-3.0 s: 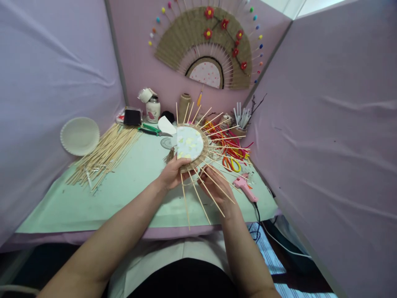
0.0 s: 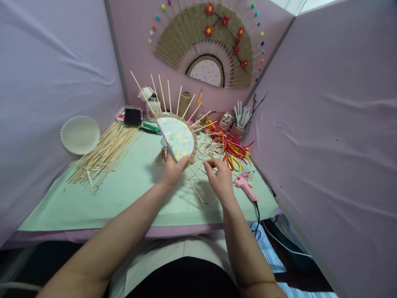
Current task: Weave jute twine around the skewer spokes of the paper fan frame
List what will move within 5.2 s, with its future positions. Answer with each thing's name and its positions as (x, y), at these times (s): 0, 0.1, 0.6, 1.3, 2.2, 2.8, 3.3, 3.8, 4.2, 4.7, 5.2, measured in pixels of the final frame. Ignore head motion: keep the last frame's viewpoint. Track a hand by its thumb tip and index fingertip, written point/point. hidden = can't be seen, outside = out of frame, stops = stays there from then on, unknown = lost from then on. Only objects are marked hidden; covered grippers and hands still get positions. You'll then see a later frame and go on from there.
pink hot glue gun: (244, 185) (244, 185) (244, 185) (244, 185) (244, 185) (244, 185) (246, 182) (272, 178) (287, 172) (270, 175) (308, 174)
jute twine: (205, 163) (204, 163) (205, 163) (207, 163) (206, 164) (213, 149) stops
left hand: (192, 156)/(178, 140) (192, 156)/(177, 139) (190, 155)/(178, 139) (190, 156)/(177, 139) (192, 157)/(179, 139) (184, 151)/(181, 145) (177, 149)/(176, 144) (176, 149)/(175, 143) (179, 150)/(177, 144) (185, 153)/(182, 144) (180, 148)/(183, 146)
right hand: (206, 163)/(205, 166) (205, 163)/(205, 167) (206, 164)/(205, 169) (208, 163)/(207, 169) (207, 163)/(207, 170) (241, 169)/(242, 170) (239, 183)/(245, 182) (261, 175)/(256, 176) (268, 170)/(259, 171) (251, 176)/(237, 179) (285, 176)/(264, 172)

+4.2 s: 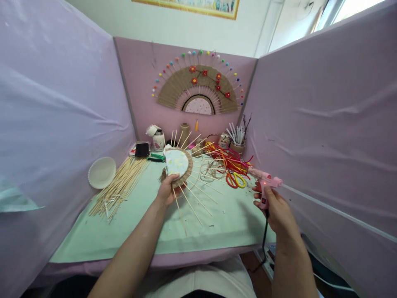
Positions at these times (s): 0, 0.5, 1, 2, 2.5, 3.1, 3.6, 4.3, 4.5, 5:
paper fan frame with skewer spokes: (179, 162) (185, 164) (186, 164) (193, 172) (193, 176) (193, 176) (193, 177) (195, 172) stops
pink hot glue gun: (265, 184) (242, 188) (262, 184) (213, 185) (203, 186) (207, 186) (208, 190) (198, 193) stops
left hand: (180, 175)/(179, 170) (186, 177)/(183, 169) (182, 173)/(185, 171) (191, 184)/(193, 178) (192, 186)/(193, 183) (193, 185)/(195, 181) (191, 180)/(198, 180) stops
right hand: (263, 183)/(257, 186) (244, 191)/(235, 196) (271, 187)/(256, 186) (221, 191)/(207, 193) (211, 191)/(197, 196) (215, 191)/(202, 196) (225, 192)/(209, 194) (230, 189)/(214, 192) stops

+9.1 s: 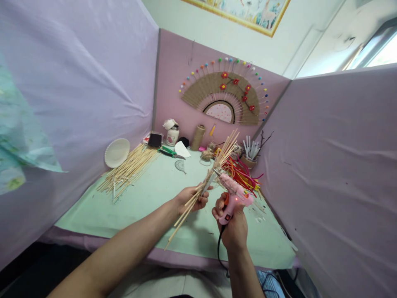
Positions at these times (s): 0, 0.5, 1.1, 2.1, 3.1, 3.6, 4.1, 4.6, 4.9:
paper fan frame with skewer spokes: (209, 180) (209, 180) (209, 179) (206, 175) (215, 183) stops
pink hot glue gun: (234, 195) (235, 195) (235, 194) (261, 214) (273, 214) stops
jute twine: hidden hidden hidden (224, 175) (227, 196) (229, 200) (234, 201) stops
right hand: (242, 198)/(223, 197) (243, 199)/(222, 197) (243, 198)/(223, 197) (260, 217)/(263, 219) (231, 190)/(228, 192) (231, 193)/(231, 195) (240, 198)/(240, 200) stops

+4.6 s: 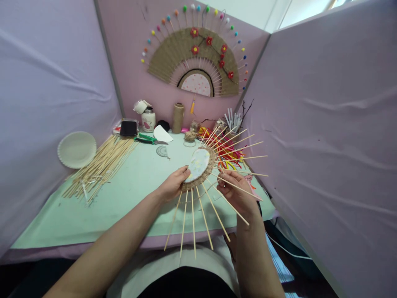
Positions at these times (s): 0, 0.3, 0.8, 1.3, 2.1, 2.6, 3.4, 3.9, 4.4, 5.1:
jute twine: (218, 176) (219, 176) (220, 178) (216, 173) (206, 179) (216, 174) (214, 176) (220, 174) (219, 176) (217, 175)
right hand: (221, 175)/(222, 176) (221, 174)/(223, 175) (221, 176)/(224, 178) (220, 173)/(217, 174) (213, 179)/(213, 176) (221, 171)/(220, 170) (216, 174)/(220, 178) (222, 171)/(223, 172) (221, 174)/(224, 175) (222, 173)/(220, 174)

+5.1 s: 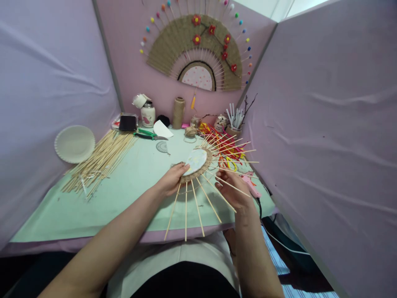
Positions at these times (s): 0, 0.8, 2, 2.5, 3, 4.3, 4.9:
paper fan frame with skewer spokes: (197, 161) (190, 162) (190, 164) (190, 164) (190, 165) (188, 158) (185, 157)
jute twine: (218, 171) (192, 142) (187, 141) (189, 141) (212, 158) (209, 167) (219, 167)
left hand: (191, 165)/(192, 167) (187, 169)/(196, 166) (189, 171)/(199, 173) (189, 171)/(199, 172) (188, 163)/(196, 167) (180, 162)/(189, 158) (177, 160)/(183, 155)
right hand: (222, 169)/(220, 170) (193, 148)/(188, 137) (190, 143)/(185, 144) (192, 144)/(188, 143) (217, 163)/(216, 160) (208, 166)/(207, 170) (222, 167)/(223, 166)

